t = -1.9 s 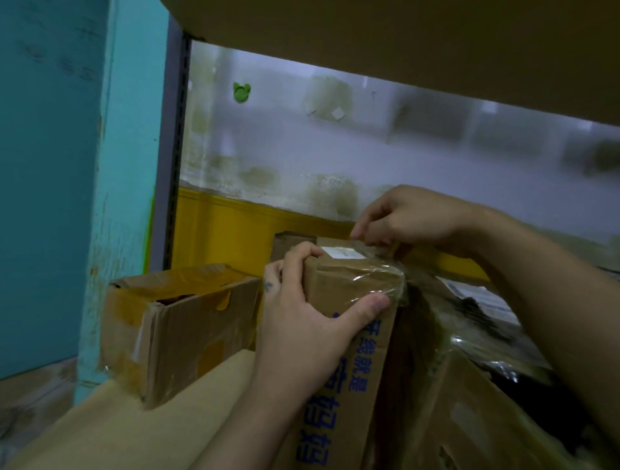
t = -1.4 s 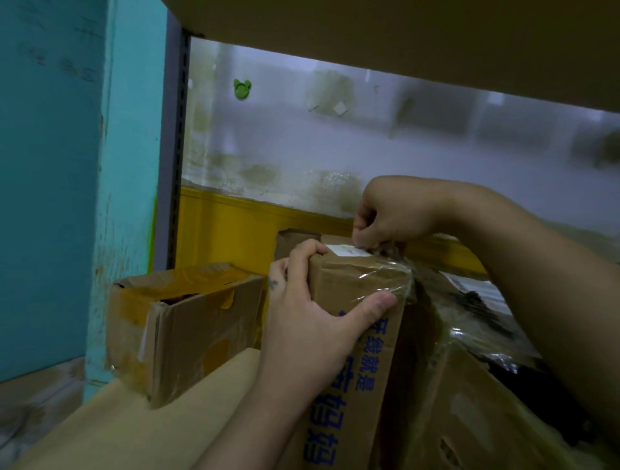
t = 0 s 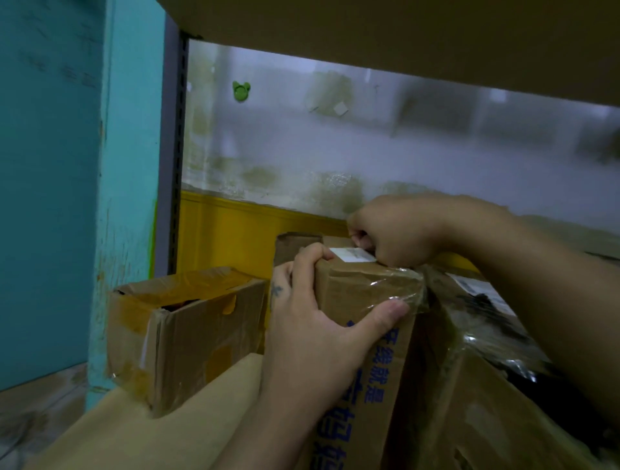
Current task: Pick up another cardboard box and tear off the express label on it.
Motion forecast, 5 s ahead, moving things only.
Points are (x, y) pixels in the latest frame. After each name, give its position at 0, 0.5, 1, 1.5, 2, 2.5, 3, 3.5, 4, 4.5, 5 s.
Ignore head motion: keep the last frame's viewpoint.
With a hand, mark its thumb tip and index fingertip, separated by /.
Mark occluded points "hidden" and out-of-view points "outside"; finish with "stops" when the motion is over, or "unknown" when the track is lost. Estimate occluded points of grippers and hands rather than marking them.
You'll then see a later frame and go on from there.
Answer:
cardboard box with blue Chinese lettering: (360, 368) (360, 365) (361, 362) (360, 373) (367, 376) (365, 362) (368, 365) (366, 365) (358, 367) (339, 355) (340, 354)
left hand: (412, 320)/(344, 250) (413, 317)/(344, 250) (413, 315)/(345, 248) (413, 317)/(345, 253) (427, 329)/(353, 254) (414, 317)/(343, 249) (412, 317)/(343, 249) (416, 316)/(346, 250) (403, 313)/(343, 251) (378, 300)/(330, 245) (381, 308)/(330, 247)
right hand: (372, 243)/(364, 251) (370, 238)/(366, 248) (354, 245)/(356, 253) (358, 250)/(366, 252) (360, 249)/(369, 256) (367, 241)/(367, 245) (348, 245)/(353, 247) (363, 241)/(363, 250) (369, 241)/(360, 242) (344, 239)/(350, 245) (354, 238)/(360, 247)

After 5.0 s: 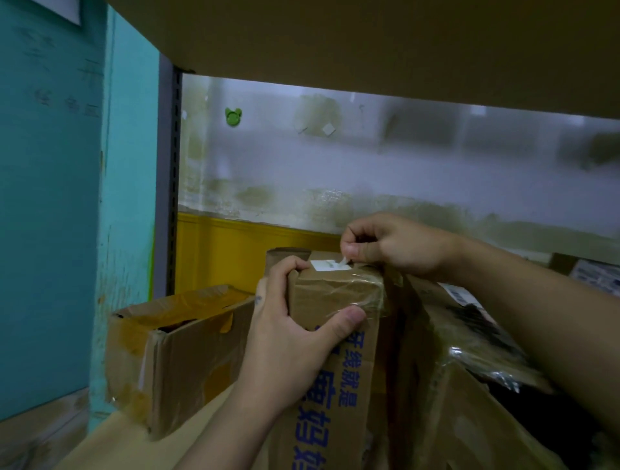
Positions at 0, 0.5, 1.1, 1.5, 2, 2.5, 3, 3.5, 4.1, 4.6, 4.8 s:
cardboard box with blue Chinese lettering: (327, 368) (322, 363) (319, 366) (315, 365) (322, 362) (324, 362) (322, 362) (320, 358) (333, 361) stops
left hand: (364, 321)/(316, 264) (360, 314)/(313, 259) (351, 317)/(307, 261) (349, 319)/(304, 261) (355, 319)/(311, 260) (354, 320)/(312, 261) (356, 321)/(310, 259) (365, 237)/(343, 249) (375, 266)/(355, 263) (371, 259)/(355, 259) (367, 257)/(354, 253)
right hand: (341, 253)/(346, 262) (329, 258)/(335, 262) (332, 247)/(341, 259) (360, 206)/(359, 213) (344, 264)/(321, 264) (342, 261)/(347, 266) (344, 263)/(355, 266) (349, 262)/(354, 269) (360, 263)/(366, 270) stops

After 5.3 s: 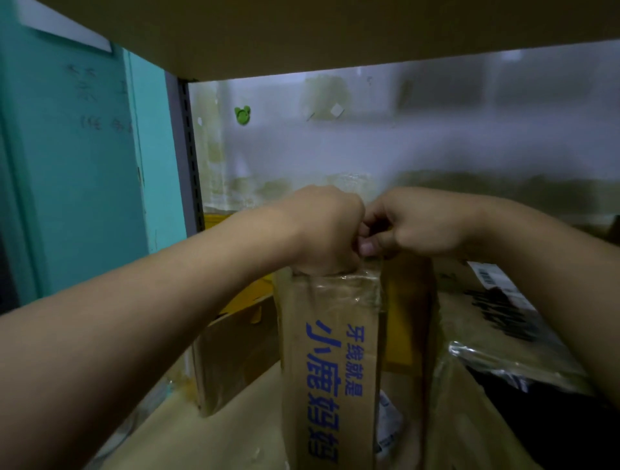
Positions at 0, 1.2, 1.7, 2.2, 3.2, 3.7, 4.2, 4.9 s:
cardboard box with blue Chinese lettering: (331, 360) (333, 349) (330, 335) (321, 334) (321, 329) (320, 331) stops
small white express label: hidden (323, 261) (339, 249) (331, 251) (320, 247) (316, 247) (311, 246) (306, 242)
left hand: (363, 246)/(339, 243) (351, 259)/(339, 260) (342, 243)/(328, 247) (333, 238)/(322, 241) (319, 230)/(314, 237) (315, 228)/(310, 238) (307, 226)/(305, 239) (301, 220)/(300, 236)
right hand: (355, 252)/(363, 255) (350, 256)/(357, 255) (342, 257)/(347, 251) (340, 256)/(342, 253) stops

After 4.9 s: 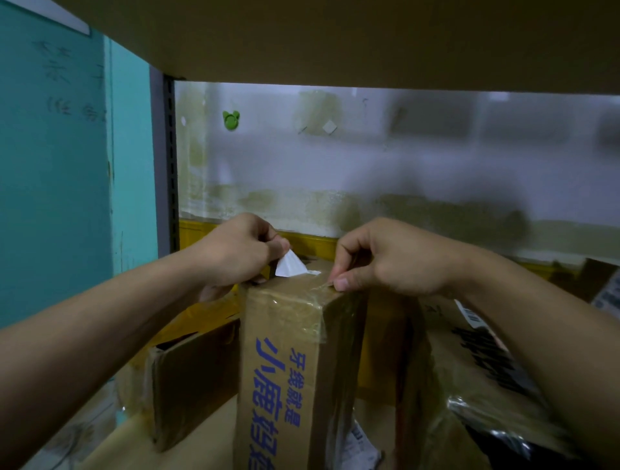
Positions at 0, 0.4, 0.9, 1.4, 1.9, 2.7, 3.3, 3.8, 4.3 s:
cardboard box with blue Chinese lettering: (300, 368) (293, 374) (298, 367) (300, 361) (301, 358) (303, 356) (299, 355) (300, 349) (301, 348)
small white express label: (291, 265) (297, 260) (304, 259) (308, 258) (313, 256) (320, 258) (322, 221) (329, 232) (337, 217)
left hand: (287, 240)/(284, 257) (316, 270)/(295, 272) (301, 262)/(288, 256) (303, 257)/(292, 251) (307, 250)/(303, 248) (317, 248)/(318, 246) (323, 211)/(313, 210) (322, 229)/(306, 231) (315, 263)/(324, 255)
right hand: (329, 286)/(331, 284) (327, 286)/(327, 283) (326, 289)/(333, 286) (326, 291)/(338, 287) (337, 293)/(346, 290) (339, 297)/(350, 291) (329, 296)/(341, 293) (330, 235)/(341, 212) (345, 219)/(346, 224)

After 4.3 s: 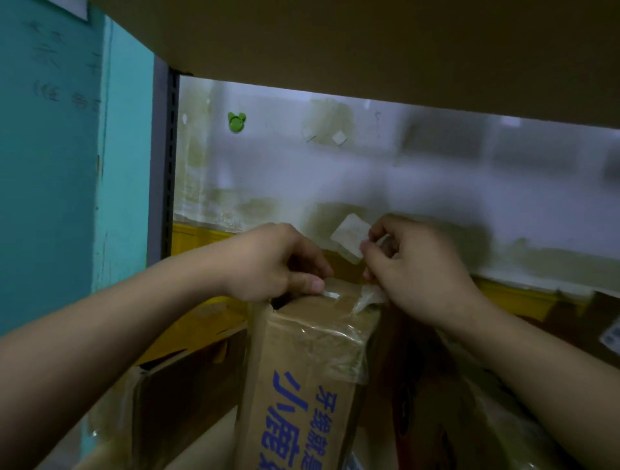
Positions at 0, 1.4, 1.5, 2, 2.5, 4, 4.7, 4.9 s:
small white express label: (352, 235) (346, 262) (347, 262) (353, 262) (348, 265) (345, 262) (341, 262) (340, 263)
left hand: (324, 283)/(333, 275) (332, 307)/(312, 288) (336, 303)/(311, 293) (330, 284)/(328, 286) (338, 288)/(336, 290) (306, 289)/(338, 297) (304, 290)/(331, 299) (305, 291)/(329, 300)
right hand: (360, 238)/(361, 243) (355, 261)/(361, 272) (353, 261)/(358, 270) (357, 259)/(362, 267) (354, 261)/(352, 263) (348, 257)/(357, 263) (344, 258)/(349, 262) (345, 259)/(345, 262)

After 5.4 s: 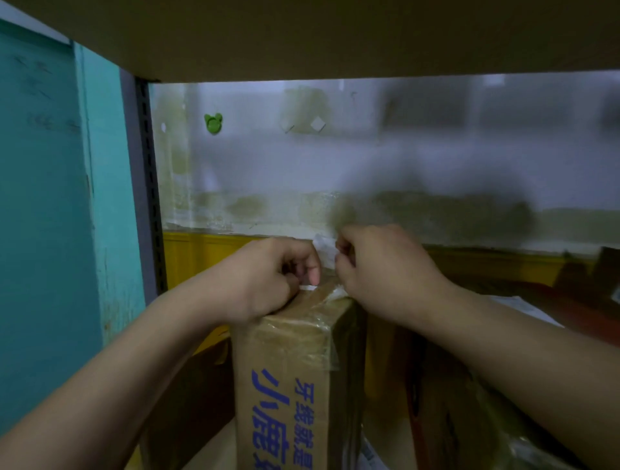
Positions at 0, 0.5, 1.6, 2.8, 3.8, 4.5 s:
left hand: (292, 281)/(321, 286) (294, 282)/(316, 287) (295, 283)/(314, 289) (289, 287)/(308, 292) (279, 285)/(298, 294) (317, 280)/(322, 283)
right hand: (329, 246)/(334, 249) (331, 246)/(334, 249) (332, 247)/(341, 256) (331, 248)/(338, 256) (334, 247)/(346, 260) (336, 248)/(349, 261)

